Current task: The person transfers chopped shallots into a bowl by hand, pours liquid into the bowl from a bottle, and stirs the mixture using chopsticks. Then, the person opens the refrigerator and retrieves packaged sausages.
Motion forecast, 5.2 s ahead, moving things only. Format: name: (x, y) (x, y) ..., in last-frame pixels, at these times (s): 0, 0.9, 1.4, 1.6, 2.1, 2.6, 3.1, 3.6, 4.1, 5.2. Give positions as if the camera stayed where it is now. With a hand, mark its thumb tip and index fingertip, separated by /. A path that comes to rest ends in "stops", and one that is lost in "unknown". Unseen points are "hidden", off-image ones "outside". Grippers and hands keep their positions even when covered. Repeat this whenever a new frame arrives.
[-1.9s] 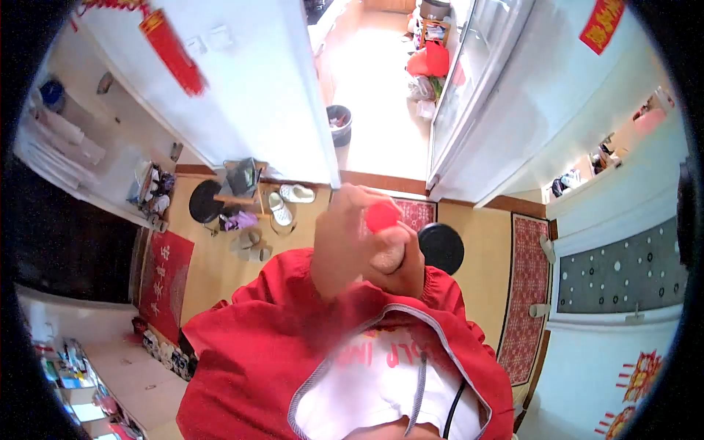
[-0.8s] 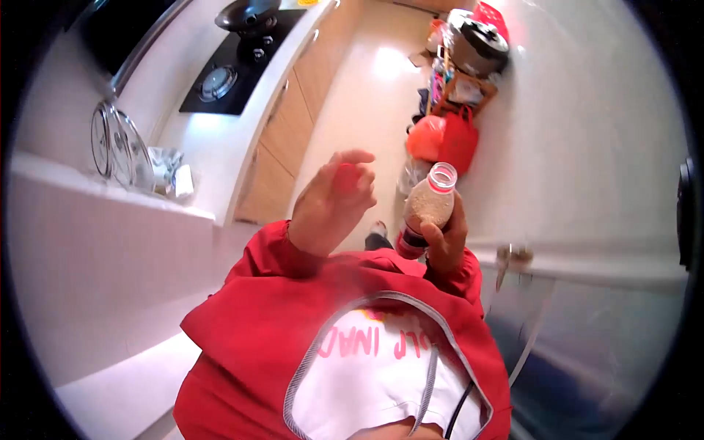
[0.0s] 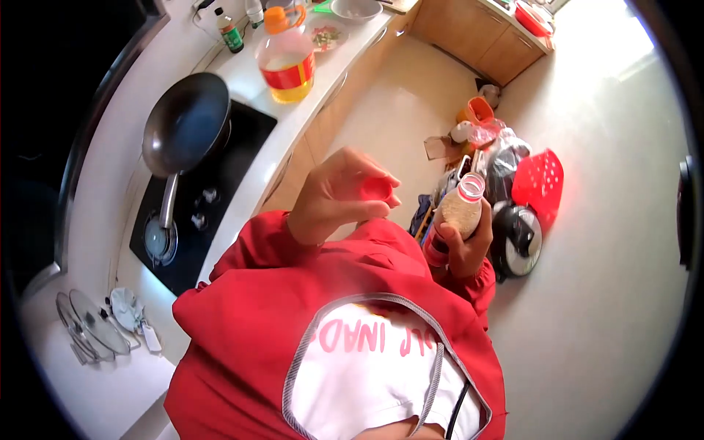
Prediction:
plastic bottle of sesame seeds: (453, 220) outside outside outside outside outside outside outside (372, 3) outside
red bottle cap: (376, 190) outside outside outside outside outside outside outside outside outside
left hand: (385, 213)/(376, 181) outside outside outside outside outside outside outside outside outside
right hand: (445, 225)/(467, 192) outside outside (373, 0)/outside outside outside outside outside (379, 11)/(358, 6) outside

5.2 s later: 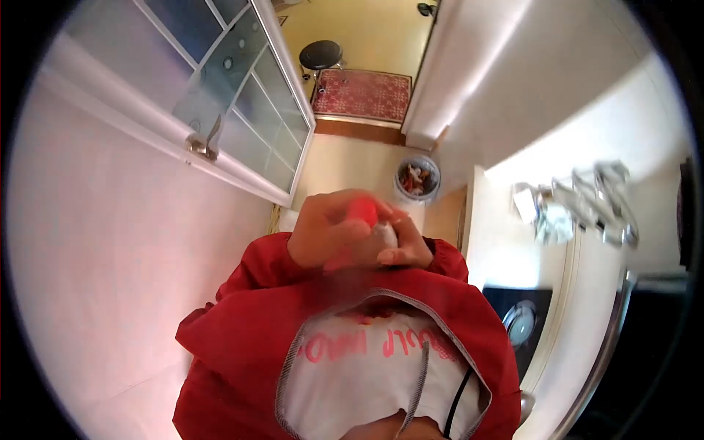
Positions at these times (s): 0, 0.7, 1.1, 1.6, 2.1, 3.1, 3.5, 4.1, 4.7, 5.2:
plastic bottle of sesame seeds: (376, 240) outside outside outside outside outside outside outside outside outside
red bottle cap: (362, 212) outside outside outside outside outside outside outside outside outside
left hand: (365, 227)/(382, 213) outside outside outside outside outside outside outside stops
right hand: (380, 259)/(356, 205) outside outside outside outside outside outside outside outside outside

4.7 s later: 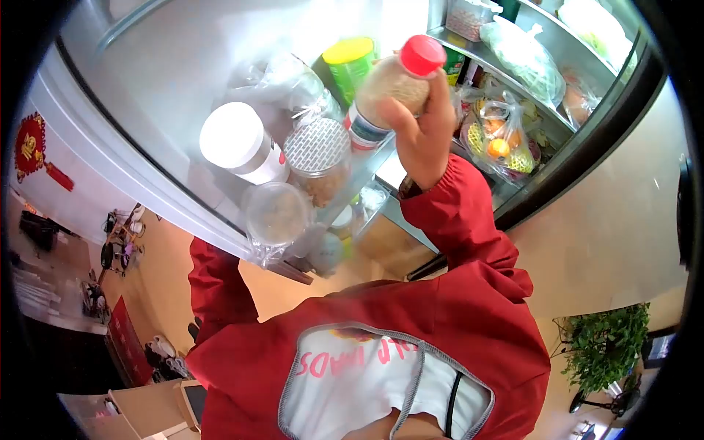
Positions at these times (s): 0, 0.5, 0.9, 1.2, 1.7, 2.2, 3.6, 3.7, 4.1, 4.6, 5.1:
plastic bottle of sesame seeds: (386, 99) (453, 81) (453, 81) (453, 81) (453, 81) (453, 81) (453, 81) (453, 81) hidden hidden hidden
red bottle cap: (422, 55) (368, 53) (368, 53) (368, 53) (368, 53) (368, 53) (368, 53) hidden hidden hidden hidden
left-hinged refrigerator door: (198, 121) (193, 103) (303, 104) (395, 99) (431, 69) (389, 66) (334, 57) (335, 55) (367, 69) (405, 73) (470, 46)
right-hinged refrigerator door: (600, 209) (600, 209) (600, 209) (622, 217) (610, 376) (650, 339) stops
red sausage package: hidden hidden hidden hidden hidden (667, 155) (655, 135) (663, 143) (659, 128) (661, 145) (661, 145)
left hand: (215, 185)/(205, 171) (209, 176)/(200, 158) (290, 248)/(276, 205) (374, 253)/(343, 203) (417, 242)/(389, 191) (414, 226)/(373, 186) (396, 222)/(352, 203) (398, 224)/(359, 197) (427, 217)/(384, 201) (448, 215)/(410, 190) (503, 190)/(511, 160)
right hand: (375, 99)/(407, 62) (453, 132)/(476, 132) (512, 231)/(515, 210) (496, 276)/(498, 277) outside (665, 188)/(673, 189) (668, 151)/(674, 147) unknown

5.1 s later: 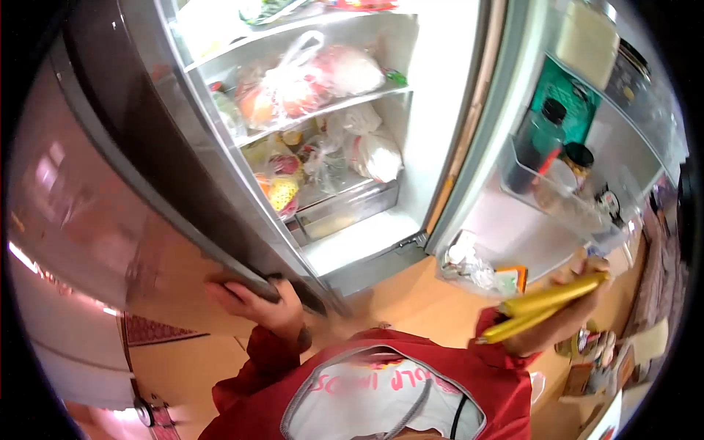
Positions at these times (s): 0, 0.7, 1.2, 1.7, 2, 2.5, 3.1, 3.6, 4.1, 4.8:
left-hinged refrigerator door: (143, 181) (143, 212) (216, 278) (216, 278) (216, 278) hidden hidden hidden hidden hidden
right-hinged refrigerator door: (572, 176) (563, 145) (593, 244) (399, 363) outside hidden hidden hidden hidden hidden
gold-wrapped sausage: (552, 295) (598, 264) (501, 385) outside outside hidden hidden hidden hidden hidden
gold-wrapped sausage: (528, 320) hidden hidden hidden outside hidden hidden hidden hidden hidden
left hand: (266, 279)/(223, 280) (294, 287)/(265, 266) outside unknown
right hand: (605, 284)/(598, 262) (609, 234)/(604, 234) (557, 335)/(586, 306) (320, 258)/(350, 228) outside/(131, 436) unknown

